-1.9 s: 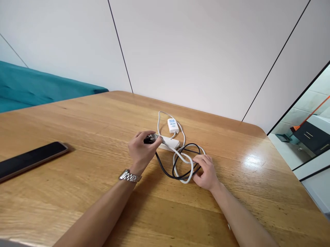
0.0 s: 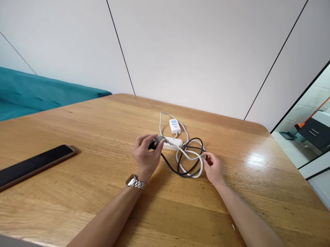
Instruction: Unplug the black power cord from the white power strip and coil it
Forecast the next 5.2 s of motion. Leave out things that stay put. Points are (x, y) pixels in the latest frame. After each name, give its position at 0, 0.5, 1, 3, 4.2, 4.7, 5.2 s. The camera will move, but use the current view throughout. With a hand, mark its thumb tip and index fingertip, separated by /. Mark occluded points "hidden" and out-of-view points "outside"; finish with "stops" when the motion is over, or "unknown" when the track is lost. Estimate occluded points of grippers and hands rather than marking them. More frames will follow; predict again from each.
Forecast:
black power cord: (181, 174) (191, 174) (191, 176) (193, 177) (208, 154) (206, 145) (215, 132)
long white power strip: (172, 143) (172, 143) (172, 143) (172, 143) (162, 140) (160, 138) (156, 138)
white cord with small blue-socket strip: (189, 155) (193, 152) (192, 155) (194, 155) (190, 155) (186, 153) (183, 151)
left hand: (163, 139)/(158, 136) (185, 153)/(184, 150) (200, 166)/(200, 165) (195, 162)/(193, 163) (182, 158)/(185, 155) (182, 161)/(178, 155) (179, 159)/(178, 146)
right hand: (202, 158)/(202, 156) (202, 160)/(201, 163) (205, 164)/(196, 162) (199, 164)/(201, 151) (234, 156)/(234, 158) (237, 158)/(235, 158) (239, 158)/(242, 157)

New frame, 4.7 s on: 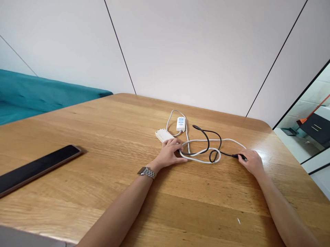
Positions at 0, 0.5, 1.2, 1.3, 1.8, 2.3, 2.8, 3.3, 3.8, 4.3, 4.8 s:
black power cord: (209, 143) (217, 130) (224, 135) (229, 139) (253, 179) (241, 167) (218, 148) (220, 168) (226, 151) (231, 135) (258, 153)
long white power strip: (165, 137) (160, 136) (148, 140) (148, 140) (153, 138) (164, 140) (168, 142) (169, 142) (172, 144) (180, 147) (201, 148)
white cord with small blue-socket strip: (190, 151) (186, 149) (184, 144) (184, 144) (184, 144) (190, 145) (194, 146) (193, 147) (193, 143) (201, 145) (196, 144)
left hand: (186, 159)/(182, 153) (183, 157)/(181, 144) (173, 147)/(176, 143) (171, 150)/(176, 143) (177, 150)/(178, 143) (188, 154)/(192, 149) (193, 156)/(197, 149) (192, 153)/(196, 149) (190, 152)/(193, 148) (194, 161)/(198, 159) (192, 156)/(193, 155)
right hand: (240, 155)/(238, 155) (242, 155)/(245, 154) (265, 153)/(268, 156) (268, 153)/(270, 156) (295, 160)/(290, 161) (251, 152)/(248, 149) (226, 150)/(228, 138) (226, 151)/(226, 153) (237, 150)/(239, 153) (240, 145)/(242, 152) (252, 147)/(252, 152)

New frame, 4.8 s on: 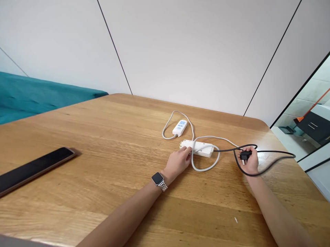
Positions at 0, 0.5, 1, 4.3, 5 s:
black power cord: (255, 152) (262, 145) (264, 170) (211, 186) (174, 142)
long white power strip: (199, 148) (205, 156) (214, 174) (213, 173) (208, 155)
left hand: (189, 156)/(190, 156) (190, 153)/(191, 152) (186, 150)/(191, 147) (209, 108)/(208, 118) (109, 94)/(110, 99)

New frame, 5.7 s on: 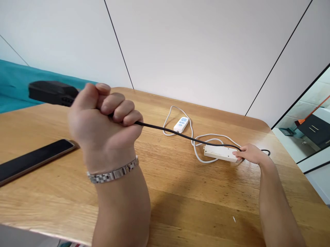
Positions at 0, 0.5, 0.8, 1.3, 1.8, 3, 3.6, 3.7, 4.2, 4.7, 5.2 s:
black power cord: (178, 134) (188, 137) (203, 141) (243, 123) (243, 131) (236, 117) (220, 135) (211, 139) (181, 129) (181, 142) (179, 126)
long white power strip: (222, 153) (223, 153) (223, 158) (225, 163) (223, 155) (219, 152) (214, 157) (207, 153) (215, 146) (214, 142) (214, 142)
left hand: (105, 87)/(103, 94) (120, 88)/(121, 93) (175, 92)/(171, 106) (229, 155)/(225, 155) (226, 165)/(227, 159) (216, 114)/(210, 131) (222, 119)/(217, 126) (207, 110)/(203, 119) (155, 94)/(149, 110) (164, 93)/(157, 113) (162, 85)/(167, 107)
right hand: (232, 153)/(239, 160) (248, 133)/(251, 141) (252, 131)/(259, 137) (257, 128)/(267, 140) (260, 131)/(257, 143) (254, 128)/(246, 132) (212, 144)/(213, 146) (205, 153)/(207, 156) (223, 155)/(225, 161) (212, 164)/(213, 161) (194, 152)/(195, 161)

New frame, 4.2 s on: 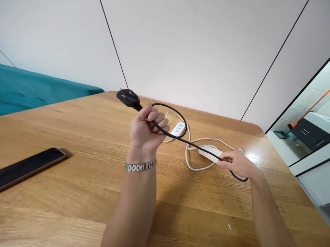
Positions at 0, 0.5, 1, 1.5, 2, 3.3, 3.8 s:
black power cord: (178, 138) (178, 151) (176, 135) (182, 138) (137, 143) (218, 156) (204, 149)
long white power strip: (211, 154) (210, 150) (210, 150) (210, 150) (216, 146) (227, 162) (233, 175)
left hand: (153, 104)/(147, 121) (162, 104)/(155, 123) (160, 97)/(165, 117) (169, 102)/(169, 119) (102, 94)/(118, 103) (221, 129)/(203, 138) (184, 131)/(169, 153)
right hand: (219, 162)/(221, 168) (209, 171)/(210, 167) (190, 159)/(192, 169) (189, 185)/(195, 184) (211, 157)/(213, 162) (253, 132)/(251, 146) (253, 132)/(255, 138)

